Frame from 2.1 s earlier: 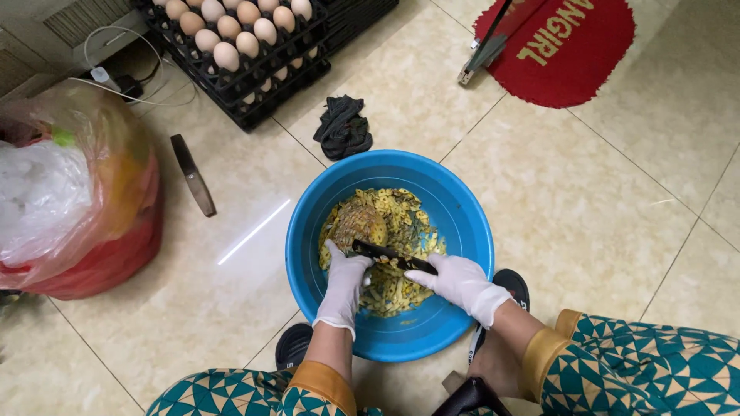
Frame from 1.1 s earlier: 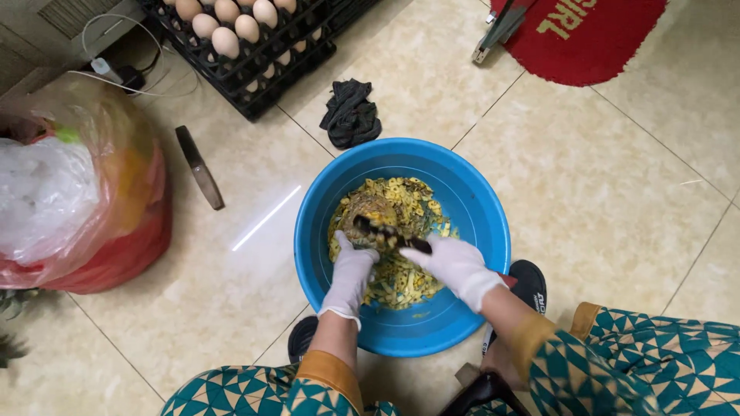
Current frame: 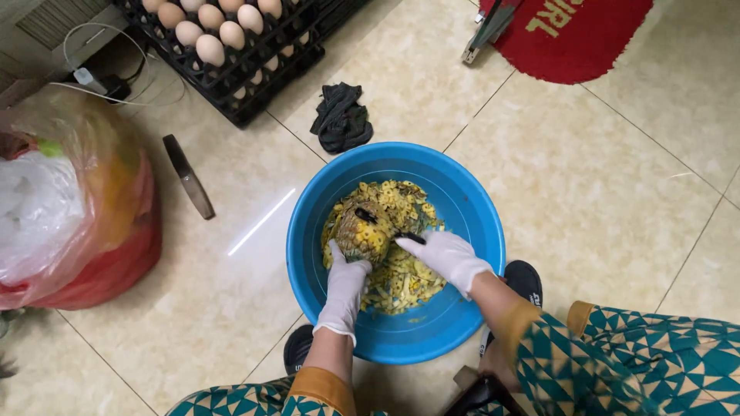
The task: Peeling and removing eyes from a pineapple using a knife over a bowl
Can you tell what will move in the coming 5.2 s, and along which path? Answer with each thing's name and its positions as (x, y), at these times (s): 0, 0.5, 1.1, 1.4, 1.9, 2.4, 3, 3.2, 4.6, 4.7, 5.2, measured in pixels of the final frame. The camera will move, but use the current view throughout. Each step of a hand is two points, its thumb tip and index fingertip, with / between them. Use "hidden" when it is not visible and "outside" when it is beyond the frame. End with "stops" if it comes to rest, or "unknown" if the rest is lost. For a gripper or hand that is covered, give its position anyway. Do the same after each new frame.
dark peeling knife with reddish handle: (407, 237) (402, 226) (406, 241) (409, 249) (413, 263) (396, 236) (395, 220) (406, 234) (413, 244) (414, 245) (400, 239)
left hand: (367, 267)/(334, 244) (368, 279)/(336, 249) (370, 283)/(333, 254) (373, 261)/(352, 252) (378, 261)/(340, 247) (378, 261)/(342, 247) (375, 271)/(340, 251) (373, 276)/(339, 250) (370, 270)/(341, 251) (372, 263)/(341, 251) (376, 261)/(345, 252)
right hand: (397, 236)/(423, 252) (397, 230)/(421, 258) (394, 217)/(409, 260) (414, 238)/(427, 269) (410, 272)/(435, 269) (383, 239)/(409, 251) (387, 230)/(414, 266) (405, 238)/(425, 262) (405, 223)/(413, 262) (404, 256)/(425, 273) (389, 245)/(415, 255)

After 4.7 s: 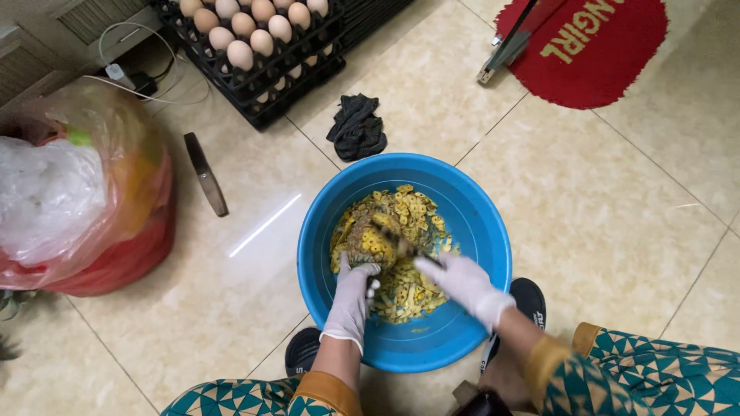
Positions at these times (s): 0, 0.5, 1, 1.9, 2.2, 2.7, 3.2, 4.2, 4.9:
dark peeling knife with reddish handle: (421, 254) (408, 247) (411, 243) (431, 245) (420, 262) (416, 266) (403, 245) (410, 236) (430, 257)
left hand: (378, 270)/(347, 256) (382, 267)/(351, 257) (379, 273)/(350, 260) (373, 275)/(358, 269) (382, 267)/(347, 260) (383, 266)/(345, 251) (383, 263)/(343, 249) (380, 277)/(346, 255) (375, 285)/(341, 252)
right hand: (411, 264)/(430, 283) (397, 252)/(422, 264) (398, 247)/(420, 271) (416, 221)/(413, 261) (417, 272)/(435, 276) (409, 275)/(435, 274) (393, 247)/(415, 254) (401, 238)/(425, 269) (398, 223)/(410, 265)

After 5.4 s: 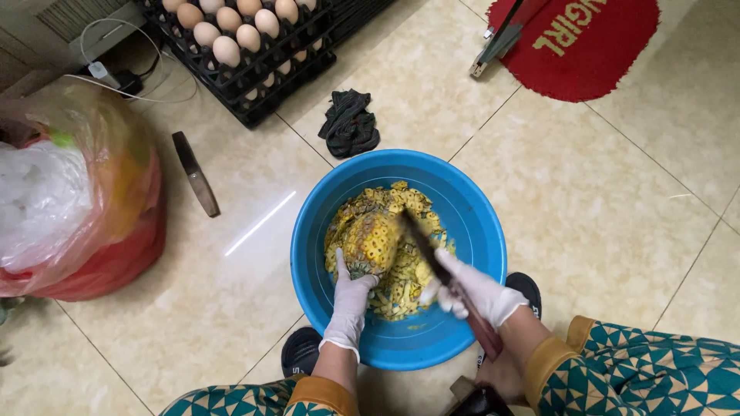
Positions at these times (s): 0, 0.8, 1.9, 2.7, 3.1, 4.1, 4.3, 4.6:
dark peeling knife with reddish handle: (441, 272) (420, 273) (422, 250) (403, 233) (417, 279) (410, 251) (405, 244) (407, 243)
left hand: (374, 279)/(341, 252) (377, 268)/(344, 254) (379, 261)/(362, 264) (382, 270)/(342, 258) (378, 270)/(344, 260) (376, 275)/(341, 263) (374, 283)/(341, 259) (367, 289)/(334, 261)
right hand: (437, 247)/(431, 298) (414, 282)/(431, 308) (422, 258)/(433, 277) (398, 239)/(416, 274) (412, 285)/(432, 293) (399, 253)/(420, 284) (400, 246)/(415, 267) (402, 242)/(418, 281)

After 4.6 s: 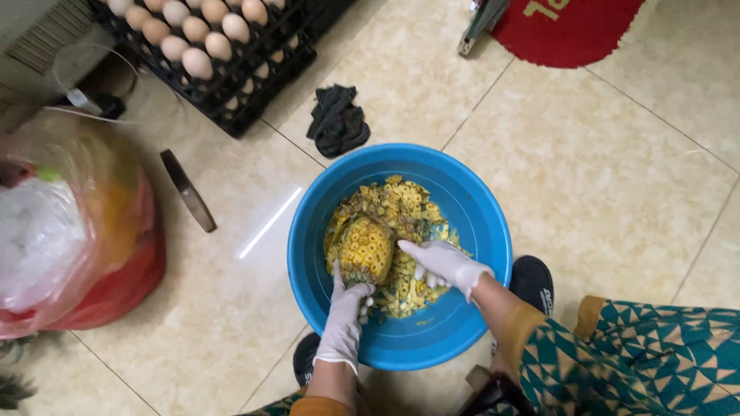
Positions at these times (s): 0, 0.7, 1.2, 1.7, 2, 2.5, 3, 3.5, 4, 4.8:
pineapple: (365, 251) (365, 252) (366, 251) (368, 243) (371, 245) (370, 250) (367, 253) (367, 248) (365, 247) (381, 241)
dark peeling knife with reddish handle: (405, 240) (401, 225) (407, 247) (413, 271) (409, 262) (409, 252) (403, 239) (403, 242) (403, 245) (430, 279)
left hand: (370, 289)/(335, 263) (369, 292)/(336, 261) (373, 292)/(342, 267) (378, 282)/(342, 254) (379, 283)/(338, 255) (378, 284)/(340, 255) (373, 293)/(341, 258) (372, 285)/(341, 258) (376, 281)/(343, 257) (388, 279)/(349, 241)
right hand: (399, 240)/(419, 279) (387, 228)/(406, 270) (385, 231)/(405, 271) (406, 283)/(435, 283) (400, 270)/(425, 271) (397, 257)/(422, 271) (396, 245)/(416, 278) (402, 248)/(420, 282) (386, 250)/(411, 270) (427, 290)/(451, 292)

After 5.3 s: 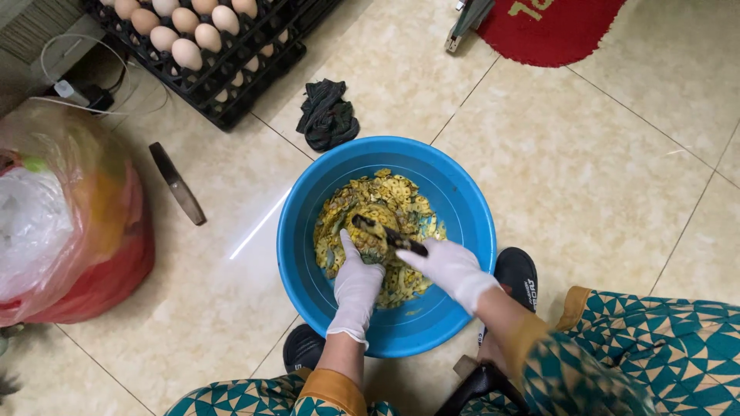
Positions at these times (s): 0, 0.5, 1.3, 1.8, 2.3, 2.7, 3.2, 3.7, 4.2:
dark peeling knife with reddish handle: (408, 245) (418, 259) (413, 263) (406, 245) (399, 228) hidden hidden hidden (409, 258)
left hand: (377, 269)/(340, 234) (375, 271)/(338, 234) (367, 272)/(335, 240) (363, 274)/(334, 244) (367, 279)/(333, 244) (366, 279)/(335, 243) (364, 274)/(337, 248) stops
right hand: (396, 249)/(423, 254) (412, 263)/(438, 277) (406, 269)/(431, 279) (407, 226)/(421, 265) (389, 229)/(415, 256) (390, 223)/(409, 260) (403, 243)/(418, 282) (416, 236)/(430, 269) (401, 265)/(426, 270)

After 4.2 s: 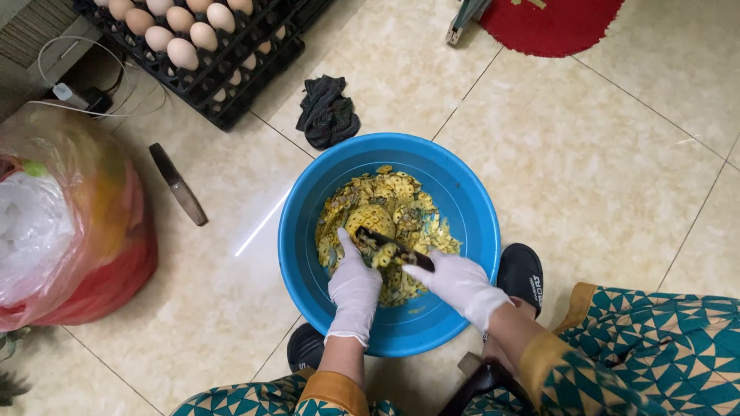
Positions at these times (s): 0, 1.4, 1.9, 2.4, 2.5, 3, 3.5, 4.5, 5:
dark peeling knife with reddish handle: (412, 258) (398, 229) (404, 243) (410, 258) (410, 264) (405, 249) (400, 236) (408, 242) (410, 241)
left hand: (368, 269)/(338, 233) (360, 279)/(333, 237) (356, 287)/(331, 239) (370, 258)/(367, 262) (375, 262)/(357, 262) (381, 262)/(355, 262) (383, 261)/(350, 261) (380, 274)/(349, 265) (375, 277)/(347, 265)
right hand: (403, 266)/(429, 269) (393, 232)/(418, 242) (392, 218)/(405, 261) (402, 269)/(427, 270) (408, 277)/(431, 272) (404, 237)/(426, 269) (390, 240)/(417, 238) (398, 246)/(424, 253) (404, 246)/(430, 261)

